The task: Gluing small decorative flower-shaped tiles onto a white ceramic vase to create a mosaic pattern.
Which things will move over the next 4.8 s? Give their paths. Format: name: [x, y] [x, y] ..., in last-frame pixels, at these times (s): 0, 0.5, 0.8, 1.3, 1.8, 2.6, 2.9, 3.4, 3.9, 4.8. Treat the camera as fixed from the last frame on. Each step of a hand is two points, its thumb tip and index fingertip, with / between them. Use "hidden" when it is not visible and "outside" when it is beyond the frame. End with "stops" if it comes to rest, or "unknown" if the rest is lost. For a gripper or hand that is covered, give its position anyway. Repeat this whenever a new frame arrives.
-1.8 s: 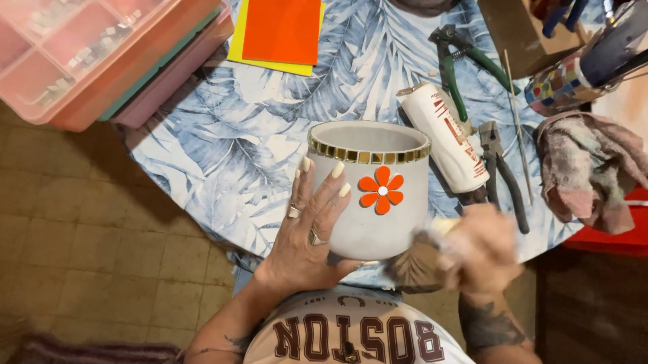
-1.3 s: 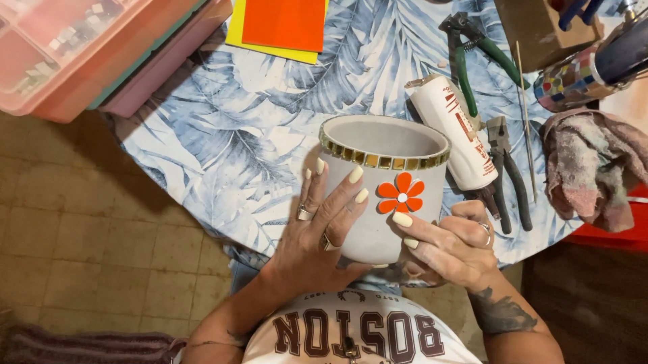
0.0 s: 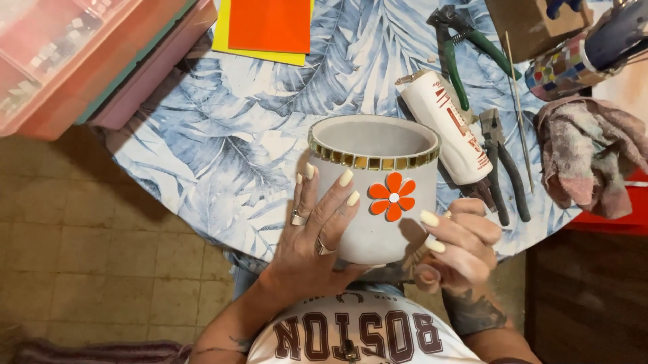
white ceramic vase with orange flower: [373, 189] [374, 190] [373, 191] [382, 201] [381, 199] [365, 199] [368, 204] [366, 204] [379, 199] [376, 203]
left hand: [376, 257]/[354, 203] [375, 259]/[356, 203] [375, 262]/[351, 201] [388, 268]/[364, 213] [383, 263]/[397, 258] [360, 246]/[316, 208] [362, 250]/[321, 212] [358, 253]/[293, 202] [358, 296]/[305, 191] [362, 287]/[301, 191]
right hand: [433, 270]/[440, 247] [424, 263]/[431, 238] [495, 251]/[508, 200] [389, 272]/[448, 191] [387, 270]/[450, 187] [371, 277]/[374, 252] [384, 280]/[425, 220] [373, 285]/[437, 199] [385, 275]/[438, 192] [374, 283]/[442, 194]

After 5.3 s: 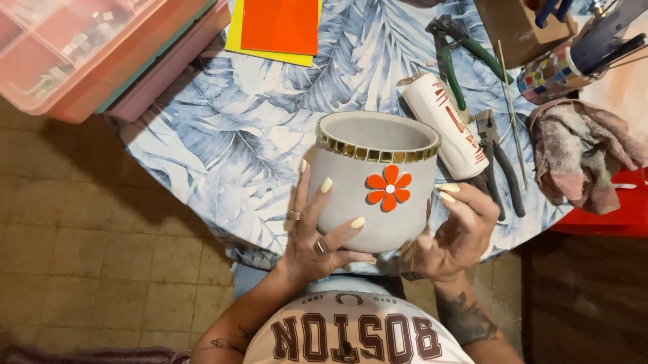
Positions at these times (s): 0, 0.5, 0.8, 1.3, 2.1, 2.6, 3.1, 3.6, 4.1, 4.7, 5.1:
white ceramic vase with orange flower: [374, 182] [375, 181] [376, 178] [374, 178] [378, 180] [379, 180] [372, 182] [367, 183] [362, 182] [368, 182] [380, 198]
right hand: [417, 247]/[449, 197] [417, 205]/[423, 195] [436, 202]/[420, 194] [441, 200]/[420, 191] [438, 197]/[412, 196] [437, 195]/[416, 193] [422, 187]/[427, 199] [415, 186]/[421, 199] [403, 200]/[397, 193] [419, 208]/[402, 185] [477, 239]/[464, 222]

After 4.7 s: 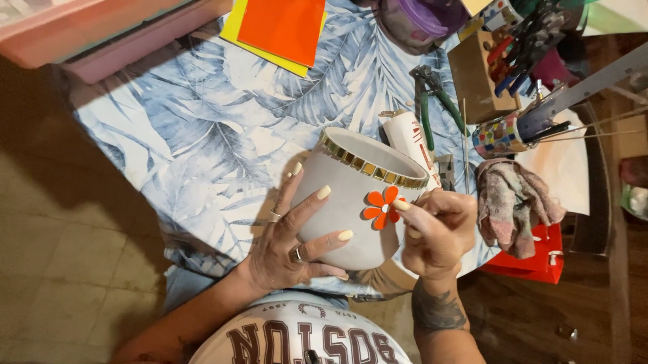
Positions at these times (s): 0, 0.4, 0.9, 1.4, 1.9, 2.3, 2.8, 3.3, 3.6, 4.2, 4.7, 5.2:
white ceramic vase with orange flower: [363, 199] [375, 216] [381, 216] [379, 212] stops
white glue tube with red print: [413, 152] [413, 152] [413, 152] [420, 157] [503, 180] [496, 180] stops
glass cutter with translucent handle: hidden hidden hidden hidden [427, 135] [427, 135] [415, 132] [421, 123] [461, 146] [470, 149] stops
left hand: [345, 278]/[350, 242] [356, 294]/[362, 253] [361, 290]/[361, 248] [362, 288]/[357, 246] [358, 288]/[355, 245] [356, 289]/[353, 243] [356, 286]/[355, 244] [355, 288]/[351, 242] [354, 288]/[351, 243] [353, 288]/[349, 241] [346, 287]/[344, 241] [347, 284]/[316, 203]
right hand: [416, 231]/[400, 207] [454, 267]/[441, 250] [446, 258]/[434, 248] [419, 188]/[444, 159] [486, 198]/[512, 189] [440, 151]/[457, 130] [408, 143]/[429, 132] [427, 112]/[434, 122] [472, 118]/[473, 140] [475, 146]/[446, 131] [420, 239]/[403, 194] [422, 243]/[413, 204]

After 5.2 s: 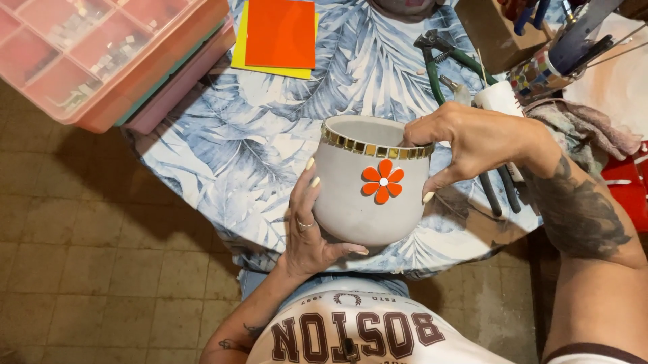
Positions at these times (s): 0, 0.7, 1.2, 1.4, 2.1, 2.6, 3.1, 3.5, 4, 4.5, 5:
white ceramic vase with orange flower: [373, 181] [370, 180] [371, 182] [372, 183] [372, 73] [378, 30] [373, 19] [369, 16] [373, 21] stops
left hand: [362, 252]/[316, 184] [359, 252]/[313, 184] [363, 252]/[313, 187] [350, 222]/[312, 189] [344, 164]/[338, 129] [349, 102]/[351, 87] [357, 91]/[331, 93] [361, 96]/[358, 81] [366, 182]/[381, 170] [296, 120]/[297, 92] [262, 83]/[245, 67]
right hand: [424, 201]/[409, 167] [421, 202]/[403, 168] [420, 205]/[402, 176] [419, 210]/[403, 181] [410, 100]/[397, 72] [413, 60]/[414, 26] [411, 48]/[411, 16] [412, 38]/[410, 14] [413, 48]/[417, 25] [400, 47]/outside [304, 107]/[314, 88]

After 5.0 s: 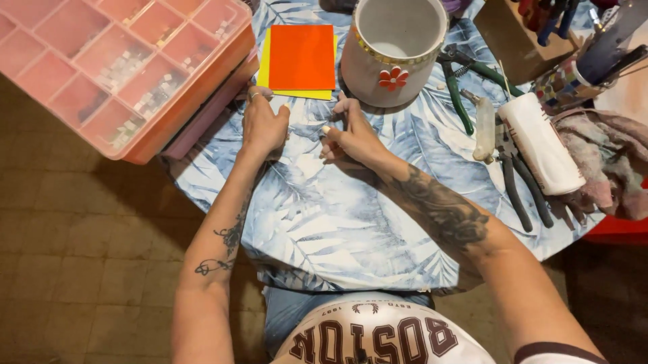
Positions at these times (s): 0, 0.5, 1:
right hand: [325, 132]/[334, 113] [324, 124]/[331, 105] [343, 127]/[354, 112]

